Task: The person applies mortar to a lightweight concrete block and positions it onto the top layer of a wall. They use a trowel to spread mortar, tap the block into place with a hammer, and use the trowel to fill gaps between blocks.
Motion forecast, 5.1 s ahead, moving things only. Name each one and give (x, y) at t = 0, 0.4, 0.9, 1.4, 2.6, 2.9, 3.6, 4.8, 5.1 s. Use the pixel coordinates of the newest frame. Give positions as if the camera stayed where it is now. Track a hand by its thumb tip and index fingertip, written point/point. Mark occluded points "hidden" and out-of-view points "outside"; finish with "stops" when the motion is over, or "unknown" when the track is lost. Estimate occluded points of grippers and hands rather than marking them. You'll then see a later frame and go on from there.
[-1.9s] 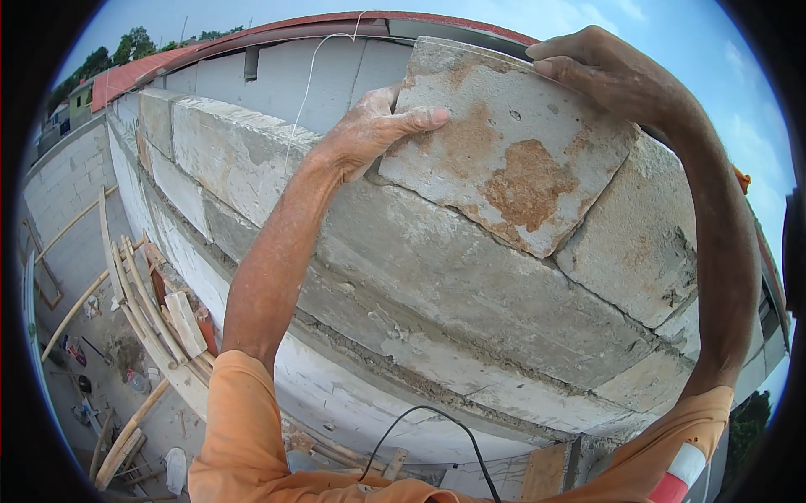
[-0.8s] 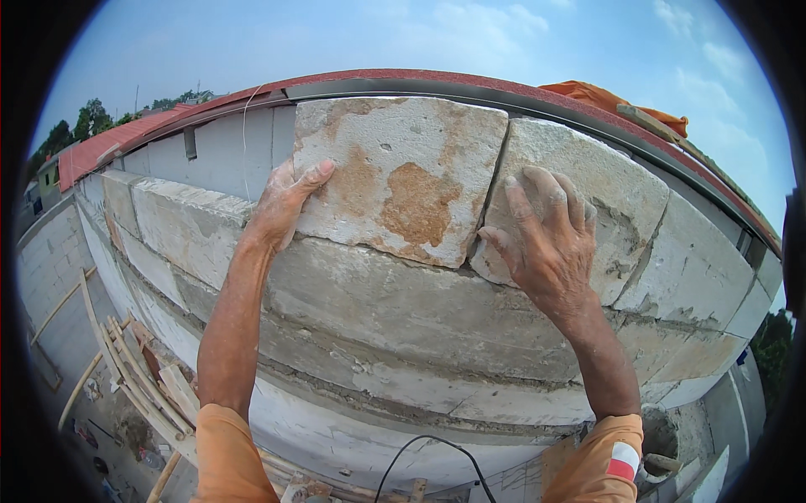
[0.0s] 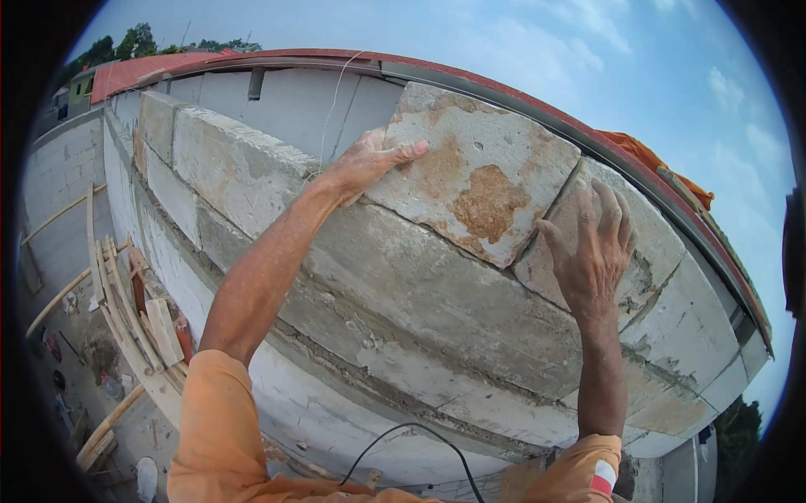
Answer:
rust-stained concrete block: (472, 174) (470, 175) (469, 176) (466, 175) (468, 175) (469, 176) (470, 171) (456, 171) (465, 175)
left hand: (427, 151)/(417, 140) (433, 146)/(414, 150) (429, 141)/(409, 154) (428, 143)/(410, 153) (383, 99)/(405, 110) (383, 107)/(395, 109) (388, 122)/(397, 128) (414, 139)/(389, 128) (424, 137)/(406, 141)
right hand: (542, 230)/(574, 188) (512, 263)/(557, 206) (498, 261)/(535, 208) (498, 262)/(535, 210) unknown

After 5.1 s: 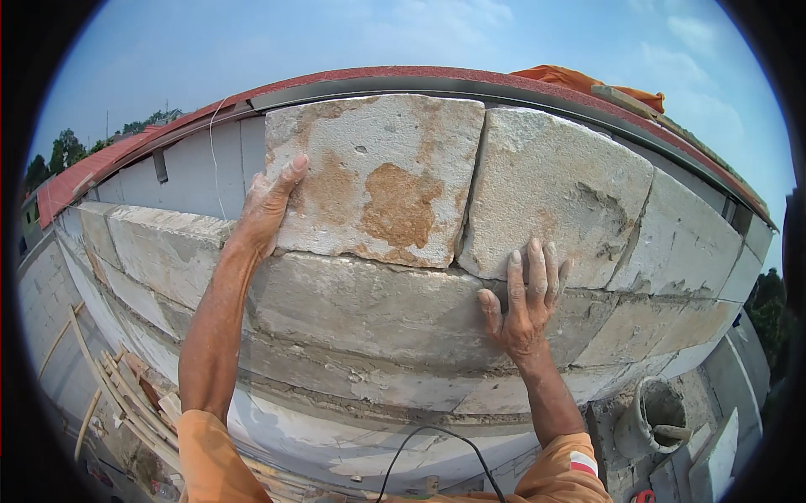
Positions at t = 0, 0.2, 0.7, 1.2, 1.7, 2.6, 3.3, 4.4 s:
left hand: (304, 163)/(304, 168) (302, 164)/(311, 178) (279, 135)/(298, 139) (275, 115)/(303, 116) (288, 142)/(311, 132) (301, 150)/(316, 145) (294, 152)/(309, 148) (278, 131)/(304, 136)
right hand: (480, 292)/(507, 254) (495, 287)/(521, 249) (538, 282)/(562, 249) (544, 194)/(563, 154) (469, 144)/(478, 93) (431, 190)/(441, 145) (464, 183)/(474, 143) (485, 222)/(497, 191)

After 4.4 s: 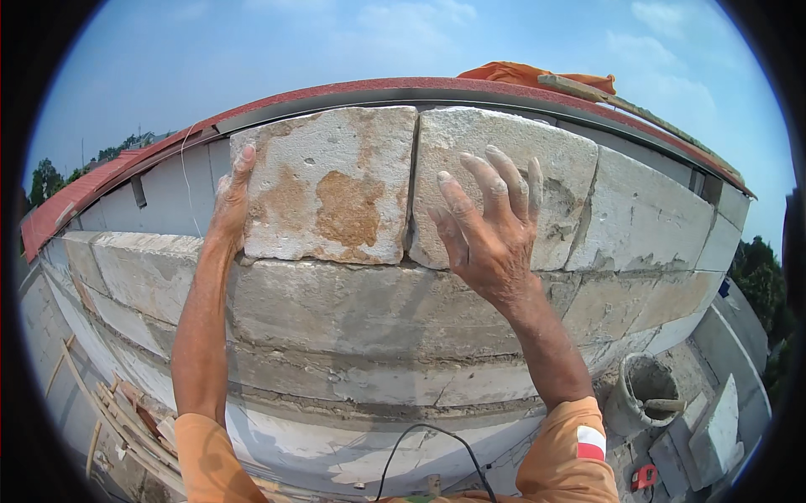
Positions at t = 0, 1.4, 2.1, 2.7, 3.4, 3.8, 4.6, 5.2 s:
rust-stained concrete block: (325, 186) (324, 189) (336, 189) (321, 183) (314, 183) (308, 183) (324, 193) (323, 195)
claw hammer: hidden hidden hidden (727, 254) (203, 98) (210, 110) (253, 130) (279, 140)
left hand: (246, 152)/(272, 153) (238, 161)/(254, 158) (241, 189)/(246, 180) (269, 211)/(265, 195) (280, 216)/(285, 219) (281, 215)/(284, 229) (298, 212)/(293, 224) (296, 211)/(293, 221)
right hand: (432, 216)/(438, 187) (661, 445)/(674, 439) (670, 431)/(687, 423) (715, 299)/(736, 268) (237, 85)/(191, 91) (232, 98)/(199, 104) (287, 98)/(245, 112) (310, 90)/(276, 106)

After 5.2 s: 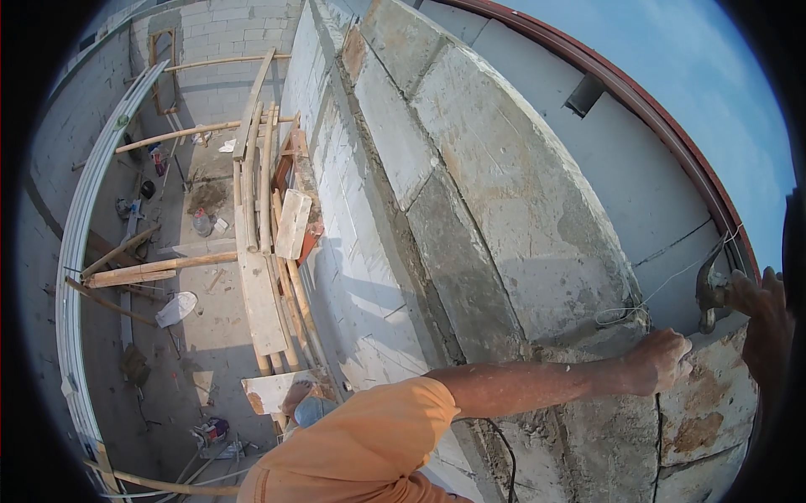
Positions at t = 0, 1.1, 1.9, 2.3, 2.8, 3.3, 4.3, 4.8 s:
claw hammer: (727, 294) (748, 275) hidden hidden hidden hidden outside outside
left hand: (686, 366)/(674, 358) (682, 363)/(658, 357) (725, 367)/(708, 347) (723, 365)/(706, 347) (723, 363)/(707, 333) (721, 356)/(703, 326) (722, 347)/(696, 309) (717, 341)/(699, 311)
right hand: (766, 320)/(754, 286) (769, 308)/(776, 251) unknown

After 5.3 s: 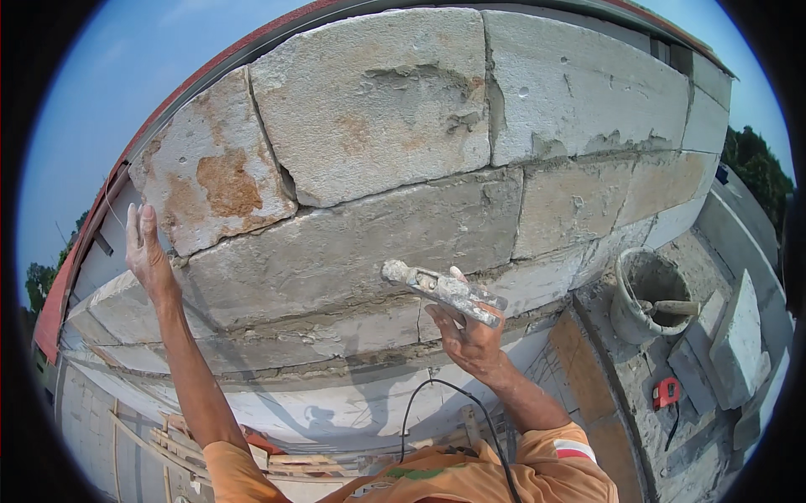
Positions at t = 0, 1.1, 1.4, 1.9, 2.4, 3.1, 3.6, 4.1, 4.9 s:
claw hammer: (453, 302) (682, 451) (688, 463) hidden hidden hidden hidden hidden hidden
white mortar bucket: (651, 296) (651, 296) (652, 292) (654, 301) (549, 354) (413, 391) (348, 411) (308, 418) (302, 410)
wooden-handled trowel: (661, 307) (661, 307) (661, 307) (661, 307) (563, 365) (444, 384) (395, 377) (350, 385) (326, 384)
left hand: (154, 206)/(145, 200) (620, 260)/(593, 278) (631, 282)/(622, 285) (616, 308)/(612, 304) (513, 370)/(505, 351) (396, 414)/(381, 395) (339, 440)/(323, 424) (301, 453)/(288, 441) (308, 453)/(282, 435)
right hand: (439, 310)/(444, 284) (666, 458)/(672, 461) (677, 469)/(676, 476) (702, 417)/(709, 419) (603, 360)/(607, 339) (476, 387)/(455, 372) (419, 368)/(404, 362) (384, 376)/(353, 372) (350, 385)/(325, 372)

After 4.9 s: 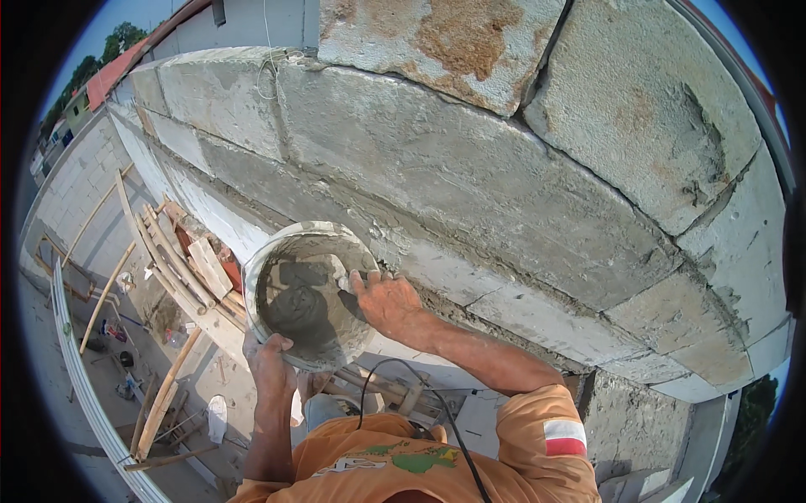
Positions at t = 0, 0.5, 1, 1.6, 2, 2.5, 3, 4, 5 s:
white mortar bucket: (312, 297) (306, 287) (303, 276) (292, 282) (282, 280) (275, 272) (271, 264) (274, 272) (284, 252)
wooden-handled trowel: (346, 282) (353, 266) (372, 260) (360, 275) (359, 264) (330, 294) (325, 275) (338, 278) (419, 192)
left hand: (286, 341)/(271, 306) (282, 332)/(269, 300) (280, 331)/(267, 297) (273, 332)/(253, 293) (267, 328)/(248, 293) (262, 330)/(244, 297) (259, 328)/(241, 294) (273, 348)/(231, 297) (258, 324)/(241, 290)
right hand: (372, 301)/(358, 272) (388, 293)/(376, 260) (401, 287)/(396, 266) (394, 291)/(384, 265) (383, 268)/(373, 250) (354, 289)/(332, 266) (352, 273)/(331, 249) (362, 298)/(349, 268) (391, 232)/(401, 239)

